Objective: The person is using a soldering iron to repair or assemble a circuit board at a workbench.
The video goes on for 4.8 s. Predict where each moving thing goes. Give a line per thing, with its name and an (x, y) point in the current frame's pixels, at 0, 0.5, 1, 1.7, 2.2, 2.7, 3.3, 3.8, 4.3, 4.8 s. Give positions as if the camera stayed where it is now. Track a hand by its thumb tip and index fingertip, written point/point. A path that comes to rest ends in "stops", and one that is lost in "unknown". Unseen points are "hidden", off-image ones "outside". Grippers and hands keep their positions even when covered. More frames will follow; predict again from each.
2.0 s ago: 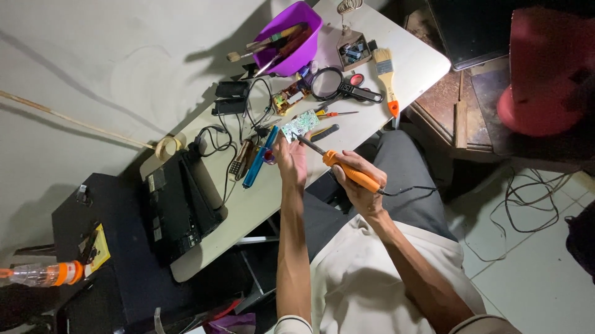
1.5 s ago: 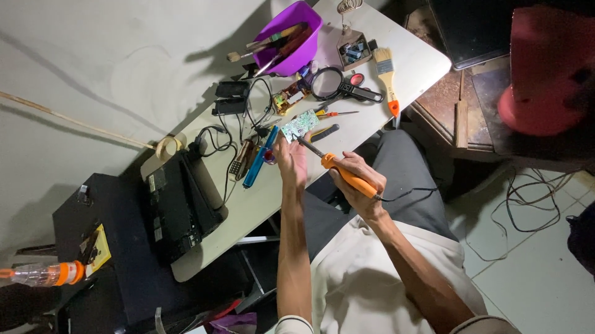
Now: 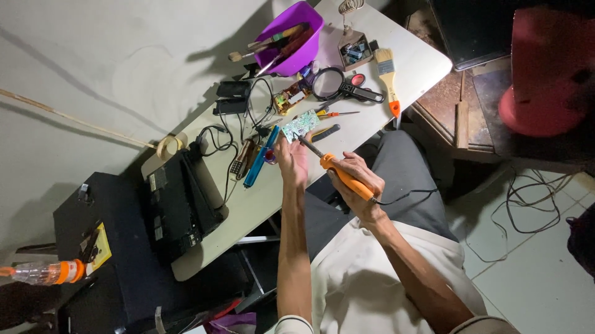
left hand: (286, 134)/(286, 120) (286, 132)/(286, 120) (288, 131)/(290, 123) (288, 130)/(290, 126) (287, 129)/(288, 137) (286, 130)/(288, 134) (287, 130)/(290, 125) stops

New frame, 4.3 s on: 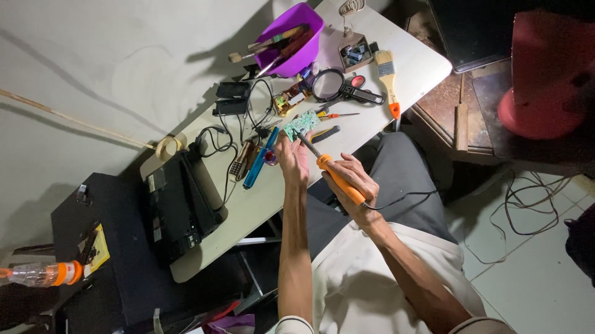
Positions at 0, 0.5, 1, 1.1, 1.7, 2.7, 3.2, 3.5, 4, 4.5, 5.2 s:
orange soldering iron: (330, 167) (330, 167) (342, 155) (339, 154) (379, 119) (357, 185) (327, 186) (330, 192) (340, 188) (344, 180) (365, 188)
thin metal file with wooden handle: (461, 110) (461, 110) (461, 110) (461, 110) (461, 110) (461, 110) (461, 110) (461, 110) (461, 110) (462, 124) (453, 142)
left hand: (289, 129)/(288, 130) (288, 129)/(289, 126) (288, 135)/(287, 126) (274, 130)/(284, 120) (312, 207)/(329, 223) (361, 202)/(371, 192) (332, 198)/(340, 181) (333, 203)/(345, 195) (341, 198)/(353, 193) (346, 192)/(358, 182) (360, 193)/(375, 201)
right hand: (325, 177)/(327, 165) (326, 178)/(327, 164) (336, 158)/(340, 149) (335, 158)/(338, 149) (381, 125)/(382, 112) (362, 206)/(375, 178) (428, 245)/(447, 245) (378, 255)/(387, 253) (344, 206)/(351, 201) (436, 120)/(446, 113) (460, 156)/(457, 152)

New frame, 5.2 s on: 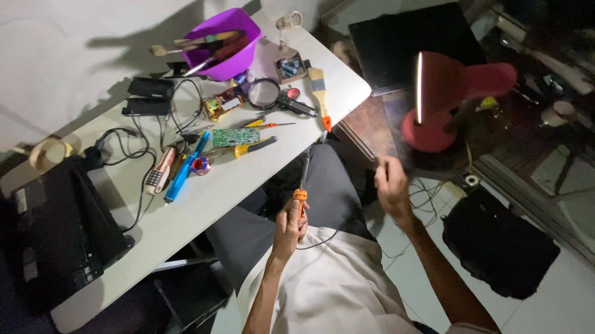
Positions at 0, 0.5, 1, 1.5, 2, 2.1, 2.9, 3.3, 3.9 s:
orange soldering iron: (300, 196) (335, 198) (351, 205) (348, 198) (351, 198) (352, 199) (344, 205) (340, 201) (349, 201)
thin metal file with wooden handle: (369, 154) (361, 173) (379, 169) (379, 170) (379, 171) (381, 171) (382, 170) (366, 173) (373, 173)
left hand: (296, 201)/(310, 208) (328, 199)/(338, 216) (346, 204)/(347, 222) (345, 203)/(348, 218) (348, 201)/(351, 218) (349, 202)/(352, 219) (337, 205)/(343, 223) (333, 201)/(341, 218) (343, 201)/(350, 216)
right hand: (379, 165)/(375, 162) (368, 191)/(367, 184) (383, 186)/(383, 183) (384, 192)/(384, 190) (385, 192)/(384, 191) (384, 191)/(384, 190) (381, 186)/(381, 186) (372, 191)/(373, 190) (379, 191)/(379, 193)

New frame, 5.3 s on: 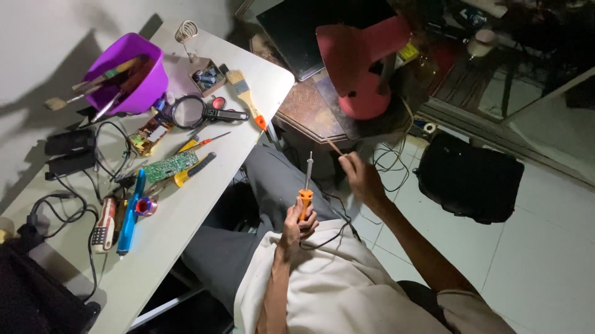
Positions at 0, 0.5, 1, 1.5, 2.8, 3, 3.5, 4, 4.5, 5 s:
orange soldering iron: (305, 195) (305, 192) (308, 189) (304, 187) (305, 185) (312, 189) (292, 177) stops
thin metal file with wooden handle: (335, 148) (314, 153) (320, 154) (330, 149) (317, 152) (327, 146) (311, 150) (310, 148) (316, 135) (304, 149)
left hand: (298, 194)/(309, 213) (300, 192)/(310, 211) (300, 192)/(316, 203) (299, 192)/(314, 196) (298, 187)/(312, 200) (300, 188)/(314, 205) (283, 179)/(299, 194) (283, 177)/(299, 195) (283, 183)/(298, 202) (284, 181)/(299, 194)
right hand: (339, 158)/(341, 165) (328, 164)/(334, 170) (333, 168)/(339, 175) (340, 161)/(342, 167) (327, 168)/(331, 170) (333, 161)/(335, 163) (323, 165)/(327, 169) (323, 161)/(328, 167) (323, 149)/(328, 156) (317, 162)/(322, 166)

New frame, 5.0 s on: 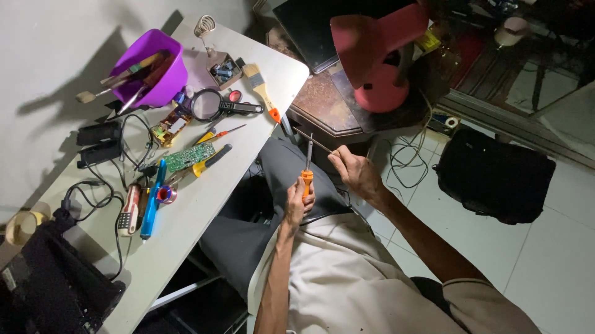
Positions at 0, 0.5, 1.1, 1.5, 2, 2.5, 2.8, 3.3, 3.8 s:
thin metal file with wooden handle: (319, 145) (325, 142) (326, 141) (323, 141) (328, 138) (335, 134) (328, 140) (332, 139) (338, 132)
left hand: (299, 176)/(313, 190) (297, 175)/(311, 191) (313, 175)/(317, 180) (306, 172)/(317, 177) (311, 171)/(308, 172) (313, 175)/(309, 171) (314, 175)/(308, 169) (312, 176)/(307, 170) (318, 178)/(311, 172)
right hand: (331, 158)/(337, 162) (337, 157)/(342, 160) (340, 159)/(341, 162) (334, 158)/(338, 161) (339, 155)/(343, 158) (346, 144)/(349, 145) (339, 154)/(344, 157) (343, 153)/(347, 156) (347, 145)/(353, 150)

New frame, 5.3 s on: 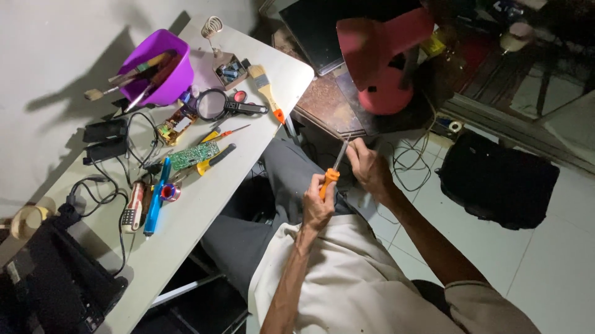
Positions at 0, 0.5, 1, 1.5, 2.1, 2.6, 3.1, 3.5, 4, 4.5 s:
orange soldering iron: (332, 175) (320, 174) (317, 176) (322, 177) (318, 175) (318, 174) (327, 179) (319, 177) stops
thin metal file with wooden handle: (340, 136) (334, 143) (336, 144) (333, 145) (337, 142) (332, 143) (337, 140) (333, 147) (332, 146) (336, 141)
left hand: (329, 183)/(327, 184) (321, 181)/(321, 183) (318, 184)/(320, 187) (323, 183)/(327, 187) (319, 182)/(324, 187) (320, 181)/(326, 188) (325, 183)/(334, 191) (317, 181)/(327, 187) stops
right hand: (346, 150)/(351, 156) (343, 158)/(347, 161) (346, 160)/(350, 163) (341, 158)/(346, 161) (346, 159)/(351, 162) (342, 160)/(347, 163) (343, 153)/(347, 156) (343, 162)/(346, 165) (339, 159)/(344, 162) (345, 157)/(349, 162)

